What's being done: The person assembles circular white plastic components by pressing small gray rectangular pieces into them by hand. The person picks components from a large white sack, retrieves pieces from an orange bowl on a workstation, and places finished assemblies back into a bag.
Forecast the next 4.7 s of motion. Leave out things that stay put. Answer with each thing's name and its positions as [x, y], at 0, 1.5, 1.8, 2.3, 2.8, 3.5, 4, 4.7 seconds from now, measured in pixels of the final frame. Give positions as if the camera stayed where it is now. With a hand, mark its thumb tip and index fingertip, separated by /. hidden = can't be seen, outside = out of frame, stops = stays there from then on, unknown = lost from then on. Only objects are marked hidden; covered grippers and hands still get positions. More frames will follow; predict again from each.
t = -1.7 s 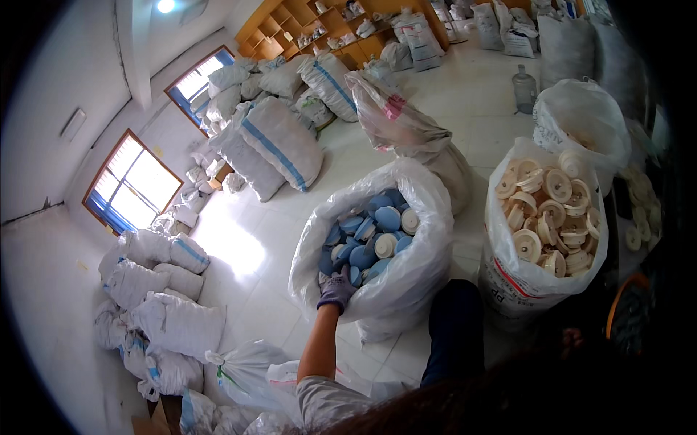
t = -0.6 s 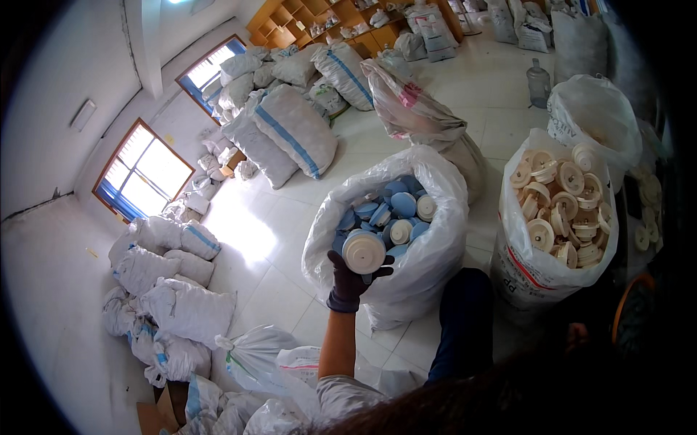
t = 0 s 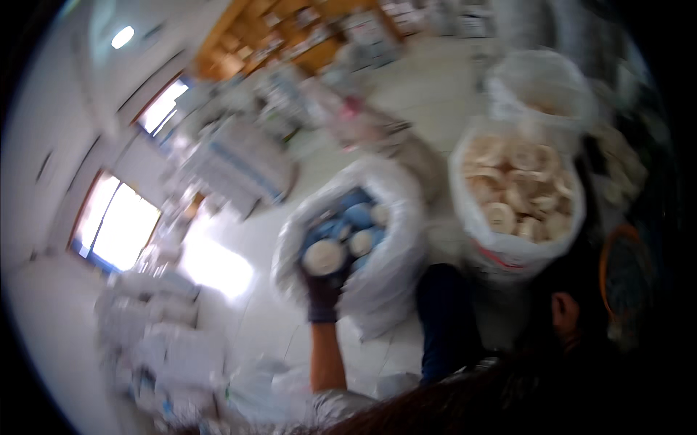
assembled blue and white lid: [323, 258] hidden hidden hidden [310, 250] stops
blue plastic lid shell: hidden hidden hidden [640, 211] [506, 321] [487, 296] [497, 309] [508, 317]
small gray plastic lever: hidden hidden hidden hidden [539, 295] [502, 318] [500, 320] [506, 320]
left hand: [301, 261]/[333, 248] [509, 313]/[508, 301] [510, 317]/[509, 307] [518, 316]/[523, 299] [503, 319]/[512, 292] [480, 295]/[476, 284] [492, 312]/[485, 282] [503, 329]/[503, 291]
right hand: [555, 299]/[553, 298] [631, 208]/[632, 211] [659, 239]/[665, 228] [648, 222]/[652, 212] [534, 304]/[537, 295] [502, 327]/[498, 319] [512, 324]/[509, 318] [511, 330]/[510, 323]

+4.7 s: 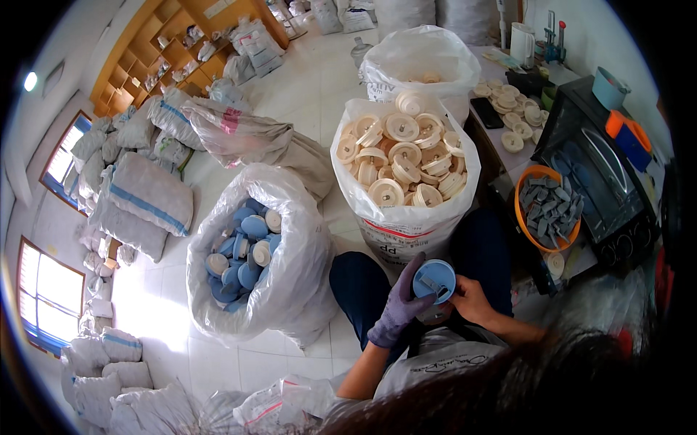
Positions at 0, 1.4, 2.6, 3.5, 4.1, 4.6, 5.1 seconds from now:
blue plastic lid shell: [433, 282] [419, 283] [420, 304] [422, 310] [423, 314] [421, 314] [418, 308]
small gray plastic lever: [432, 285] [436, 298] [421, 319] [423, 329] [423, 334] hidden hidden
round white plastic insert: hidden [431, 265] [422, 281] [424, 295] [426, 300] [422, 302] [420, 297]
left hand: [431, 295]/[420, 258] [417, 274]/[422, 260] [395, 287]/[420, 275] [400, 289]/[424, 282] [406, 289]/[424, 281] [421, 301]/[414, 279] [426, 293]/[415, 270]
right hand: [442, 293]/[439, 287] [450, 271]/[447, 251] [433, 294]/[422, 270] [429, 321]/[425, 296] [432, 325]/[427, 297] [424, 325]/[420, 297] [422, 317]/[420, 285]

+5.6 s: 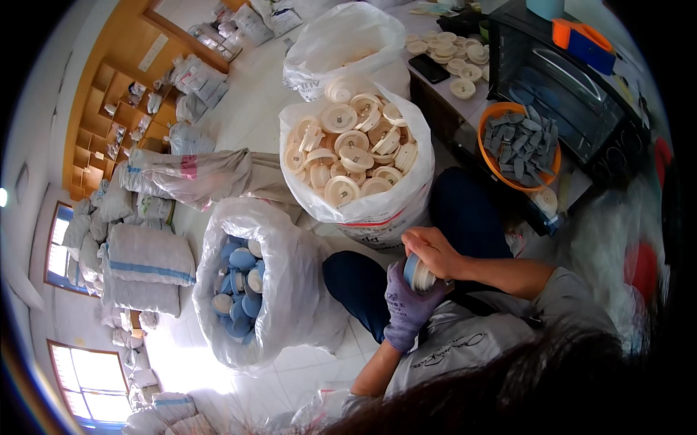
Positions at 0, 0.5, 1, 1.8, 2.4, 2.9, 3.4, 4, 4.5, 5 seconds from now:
blue plastic lid shell: [413, 272] [405, 270] [380, 267] [421, 296] [378, 273] [329, 287] [339, 284] [345, 268] [373, 252] [401, 242]
small gray plastic lever: hidden hidden hidden hidden hidden hidden hidden [402, 269] [397, 256] [417, 250]
round white plastic insert: [424, 274] [415, 273] [388, 265] [423, 282] [379, 164] [388, 160] stops
left hand: [440, 279]/[409, 258] [431, 273]/[400, 255] [391, 264]/[380, 251] [411, 284]/[421, 269] [358, 279]/[369, 254] [312, 288]/[320, 272] [317, 285]/[338, 269] [333, 267]/[333, 254] [366, 258]/[356, 245] [395, 249]/[382, 233]
right hand: [405, 239]/[413, 255] [394, 237]/[406, 253] [399, 277]/[388, 250] [417, 294]/[417, 271] [368, 183]/[374, 159] [404, 297]/[408, 295] [440, 279]/[444, 276] [397, 279]/[396, 274] [420, 261]/[414, 258] [429, 250]/[423, 246]

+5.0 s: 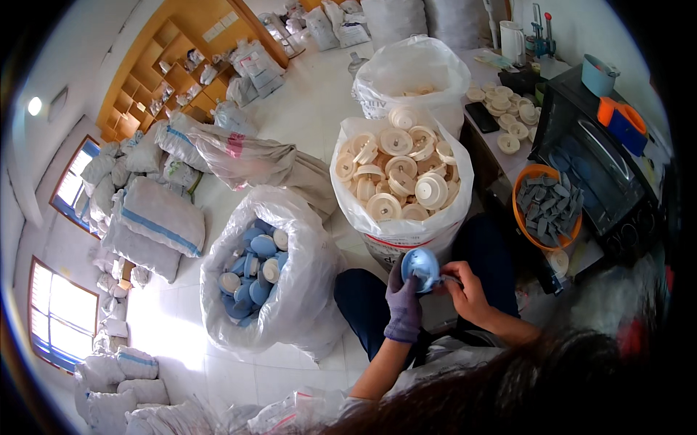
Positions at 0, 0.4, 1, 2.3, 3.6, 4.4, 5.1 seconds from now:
blue plastic lid shell: [420, 270] [428, 284] [417, 288] [427, 321] [423, 325] [421, 323] [426, 309]
small gray plastic lever: [435, 279] [429, 288] [420, 291] [430, 336] [425, 344] [424, 342] hidden
round white plastic insert: [431, 190] [431, 190] [428, 191] [427, 298] [428, 309] [424, 311] [435, 311]
left hand: [414, 274]/[405, 257] [427, 286]/[408, 265] [407, 284]/[411, 274] [400, 308]/[429, 296] [402, 307]/[424, 304] [429, 314]/[422, 296] [453, 320]/[428, 298]
right hand: [445, 281]/[441, 276] [437, 296]/[435, 303] [432, 199]/[421, 184] [437, 311]/[423, 292] [430, 333]/[423, 310] [428, 333]/[420, 310] [424, 284]/[435, 293]

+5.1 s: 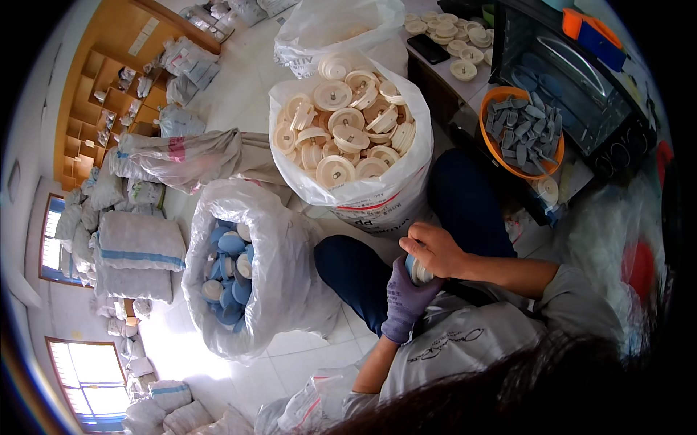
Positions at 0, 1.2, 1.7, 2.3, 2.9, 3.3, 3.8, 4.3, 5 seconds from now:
blue plastic lid shell: [413, 269] [406, 273] [403, 265] [398, 250] [413, 272] [406, 269] [424, 297] stops
round white plastic insert: [423, 270] [416, 279] [412, 270] [410, 252] [422, 280] [416, 279] [435, 307] stops
left hand: [445, 275]/[412, 256] [425, 290]/[407, 262] [420, 277]/[399, 252] [428, 261]/[395, 239] [436, 289]/[410, 260] [414, 284]/[399, 254] [423, 301]/[418, 283] [418, 301]/[415, 284] [426, 298]/[424, 281]
right hand: [402, 243]/[418, 249] [411, 266]/[413, 255] [404, 252]/[412, 247] [392, 218]/[400, 234] [415, 267]/[419, 258] [417, 265]/[412, 255] [431, 297]/[432, 290] [425, 295]/[426, 286] [435, 296]/[434, 286]

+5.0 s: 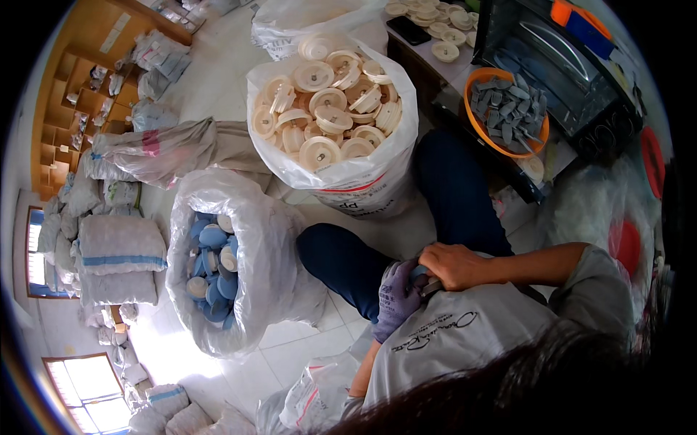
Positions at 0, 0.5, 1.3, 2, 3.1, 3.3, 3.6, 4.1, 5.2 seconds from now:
blue plastic lid shell: [420, 274] [404, 255] [393, 237] [391, 236] [394, 249] [401, 260] [423, 282] [383, 257] [378, 250]
round white plastic insert: [431, 284] [414, 265] [403, 239] [400, 240] [405, 252] [411, 264] [432, 287] [372, 256] hidden
left hand: [420, 278]/[416, 261] [413, 276]/[398, 253] [424, 245]/[393, 233] [418, 243]/[390, 228] [423, 260]/[388, 239] [427, 270]/[398, 245] [443, 291]/[417, 271] [362, 258]/[362, 235] [384, 271]/[357, 226]
right hand: [428, 276]/[426, 266] [413, 249]/[412, 243] [388, 204]/[394, 220] [380, 208]/[389, 221] [392, 216]/[403, 230] [393, 229]/[408, 239] [408, 255]/[421, 266] [407, 209]/[409, 215] [411, 260]/[406, 254]

